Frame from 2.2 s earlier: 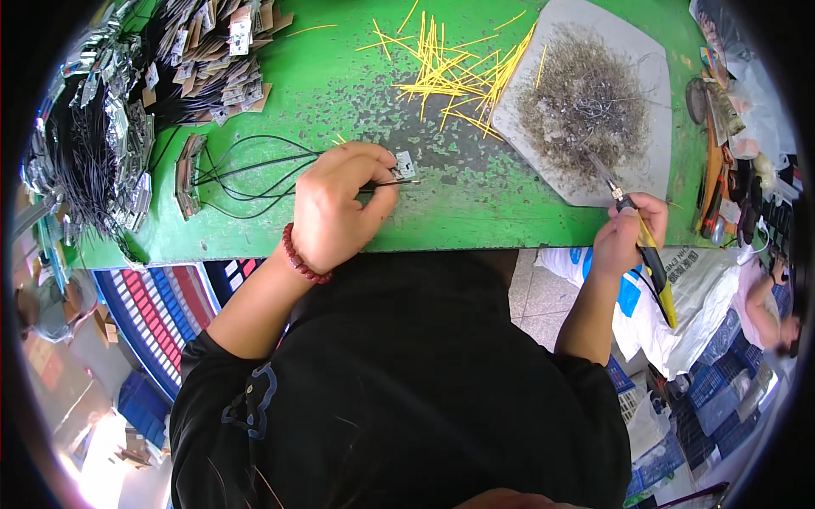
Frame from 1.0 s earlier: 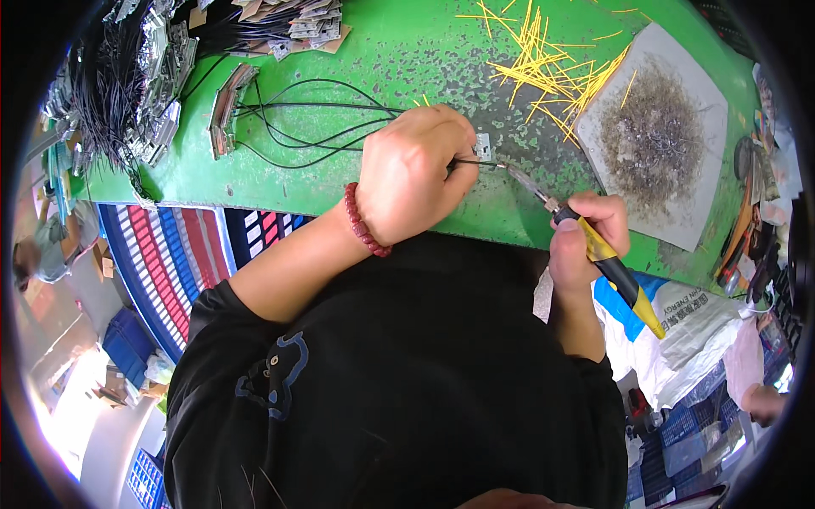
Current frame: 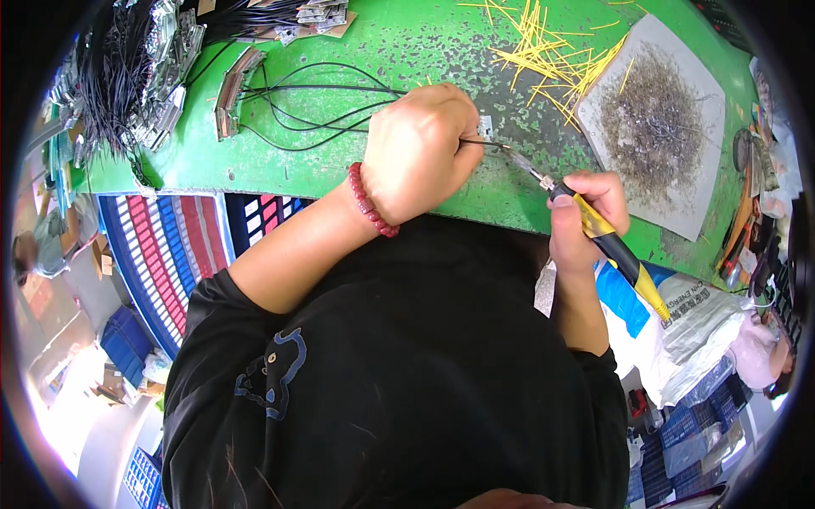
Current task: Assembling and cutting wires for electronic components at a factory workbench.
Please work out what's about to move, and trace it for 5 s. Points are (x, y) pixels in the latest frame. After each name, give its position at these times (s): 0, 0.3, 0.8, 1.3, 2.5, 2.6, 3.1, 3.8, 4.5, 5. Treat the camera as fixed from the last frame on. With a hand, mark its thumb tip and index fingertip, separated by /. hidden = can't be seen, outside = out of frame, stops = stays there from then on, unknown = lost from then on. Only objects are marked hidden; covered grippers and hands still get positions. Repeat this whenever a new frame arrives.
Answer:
yellow and black soldering iron: (591, 221) (593, 220) (593, 218) (592, 216) (581, 160) (582, 155) (567, 167) (552, 163) (599, 188) (594, 218)
right hand: (553, 194)/(566, 184) (553, 193)/(567, 183) (556, 191)/(567, 182) (553, 188)/(567, 179) (521, 120)/(546, 84) (528, 119)/(551, 87) (518, 131)/(539, 105) (509, 131)/(520, 100) (577, 164)/(575, 116) (564, 193)/(581, 181)

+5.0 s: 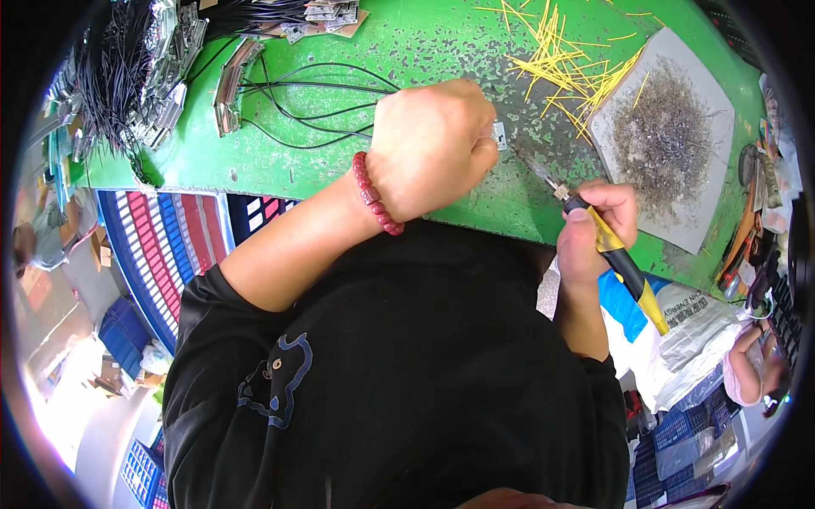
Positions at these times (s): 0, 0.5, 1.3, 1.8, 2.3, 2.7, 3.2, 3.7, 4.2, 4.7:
yellow and black soldering iron: (601, 233) (597, 230) (602, 233) (603, 229) (602, 223) (604, 223) (598, 222) (608, 230) (616, 220) (606, 228)
black wire harness with metal strips: (298, 85) (297, 86) (296, 87) (295, 88) (296, 84) (293, 85) (294, 84) (298, 87) (294, 78) (284, 64)
right hand: (573, 207)/(590, 195) (563, 205)/(581, 193) (573, 212)/(589, 197) (572, 203)/(587, 194) (567, 194)/(583, 188) (571, 195)/(587, 187) (560, 194)/(576, 186) (578, 203)/(593, 193) (589, 194)/(604, 166) (587, 185)/(605, 149)

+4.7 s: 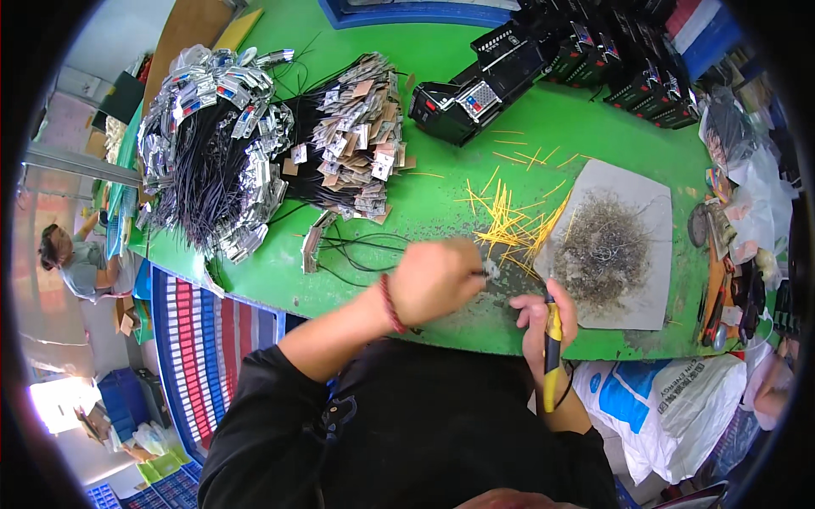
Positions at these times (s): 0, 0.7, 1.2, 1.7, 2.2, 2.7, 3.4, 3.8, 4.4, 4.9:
yellow and black soldering iron: (553, 331) (522, 297) (587, 332) (542, 174) (503, 185) (506, 171) (543, 290) (515, 299) (522, 310) (532, 317)
black wire harness with metal strips: (353, 243) (334, 259) (334, 259) (334, 259) (334, 259) (334, 259) (360, 253) (362, 253) (356, 251) (355, 254)
small white circuit board: (492, 268) (488, 264) (481, 283) (481, 283) (481, 283) (481, 283) (483, 281) (480, 282) (476, 289) (476, 290)
large black plastic housing: (481, 87) (434, 72) (423, 152) (478, 188) (474, 185) (456, 172) (448, 203) stops
left hand: (472, 272)/(469, 262) (393, 31)/(392, 39) (376, 257)/(372, 253) (412, 286)/(412, 273) (450, 229)/(426, 172) (457, 252)/(473, 241) (471, 273)/(478, 263) (467, 276)/(469, 271) (467, 287)/(461, 286) (470, 282)/(466, 279)
right hand: (533, 306)/(544, 278) (504, 274)/(504, 261) (561, 291)/(572, 278) (526, 142)/(522, 137) (498, 151)/(499, 156) (502, 141)/(479, 137) (526, 268)/(518, 257) (501, 290)/(492, 272) (482, 298)/(497, 270) (500, 291)/(519, 276)

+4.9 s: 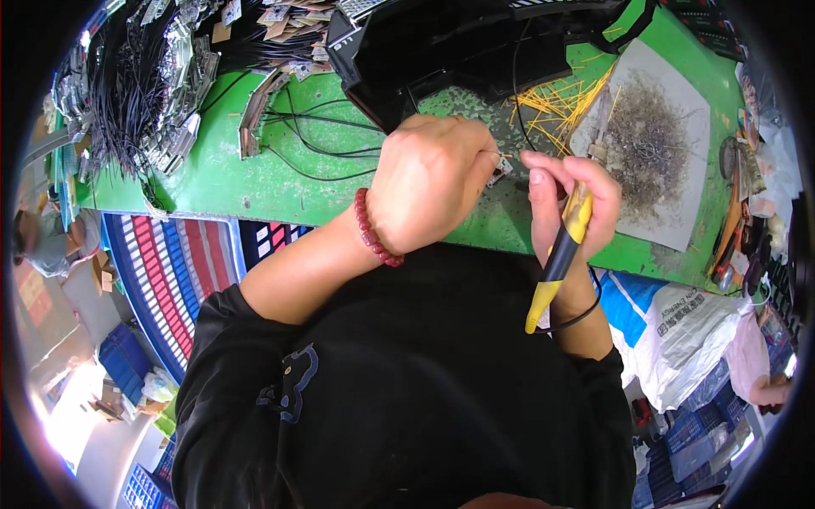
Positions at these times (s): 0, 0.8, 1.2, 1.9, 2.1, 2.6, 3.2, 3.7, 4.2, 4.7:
yellow and black soldering iron: (576, 216) (577, 216) (570, 214) (572, 219) (573, 212) (563, 214) (569, 206) (560, 188) (558, 188) (533, 184)
right hand: (530, 172)/(563, 156) (552, 170)/(563, 151) (538, 169)/(551, 156) (540, 177)/(554, 163) (534, 168)/(550, 155) (515, 176)/(531, 162) (529, 170)/(544, 152) (506, 162)/(527, 134) (506, 161)/(532, 133) (511, 170)/(508, 149)

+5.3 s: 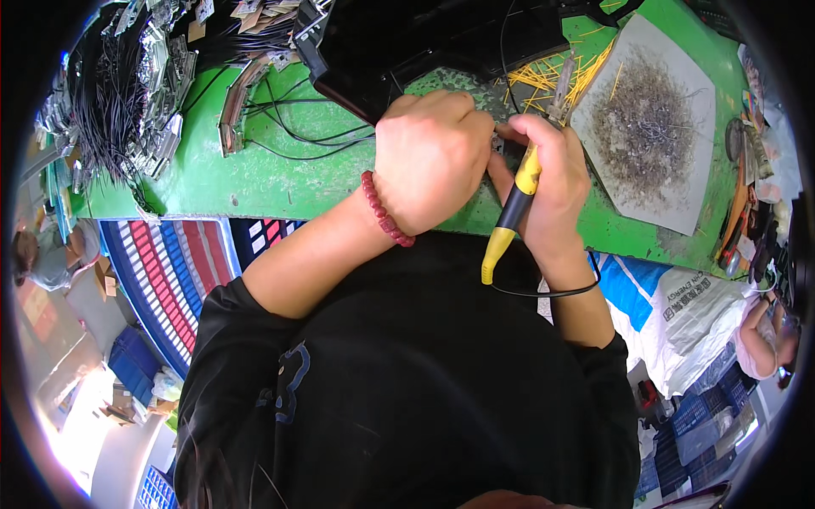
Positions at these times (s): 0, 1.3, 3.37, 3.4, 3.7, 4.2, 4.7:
yellow and black soldering iron: (528, 171) (682, 252) (595, 222) (594, 221) (600, 224) stops
black wire harness with metal strips: (287, 127) (314, 133) (295, 131) stops
right hand: (496, 152)/(509, 121) (673, 220)/(678, 217) (564, 195)/(579, 187) (562, 194)/(576, 186) (568, 194)/(581, 188) (574, 199)/(586, 189) (576, 201)/(586, 189)

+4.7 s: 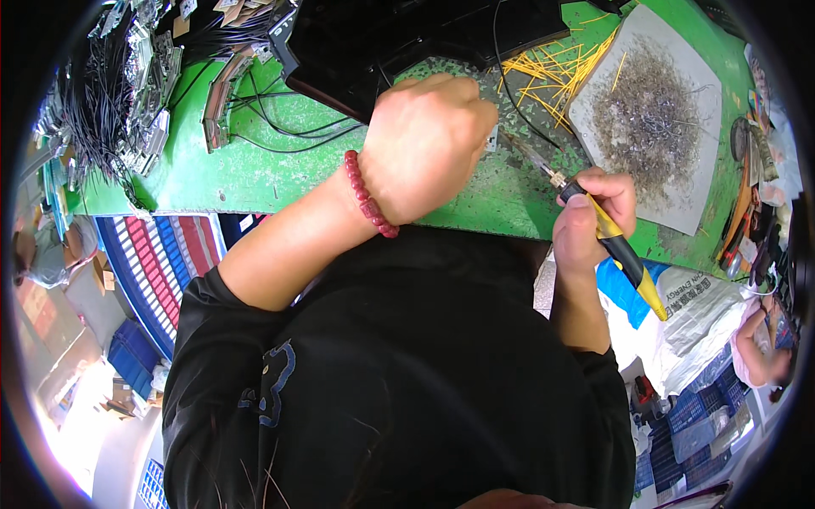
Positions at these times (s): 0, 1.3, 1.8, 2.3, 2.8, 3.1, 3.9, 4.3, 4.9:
yellow and black soldering iron: (600, 220) (593, 214) (595, 214) (602, 230) (649, 249) (680, 251) (683, 245) (631, 248) (589, 224)
right hand: (572, 197)/(583, 184) (563, 189)/(577, 180) (562, 185)/(577, 177) (573, 207)/(609, 180) (635, 226)/(654, 205) (676, 214)/(682, 211) (680, 209)/(685, 214) (617, 212)/(626, 211) (552, 193)/(574, 190)

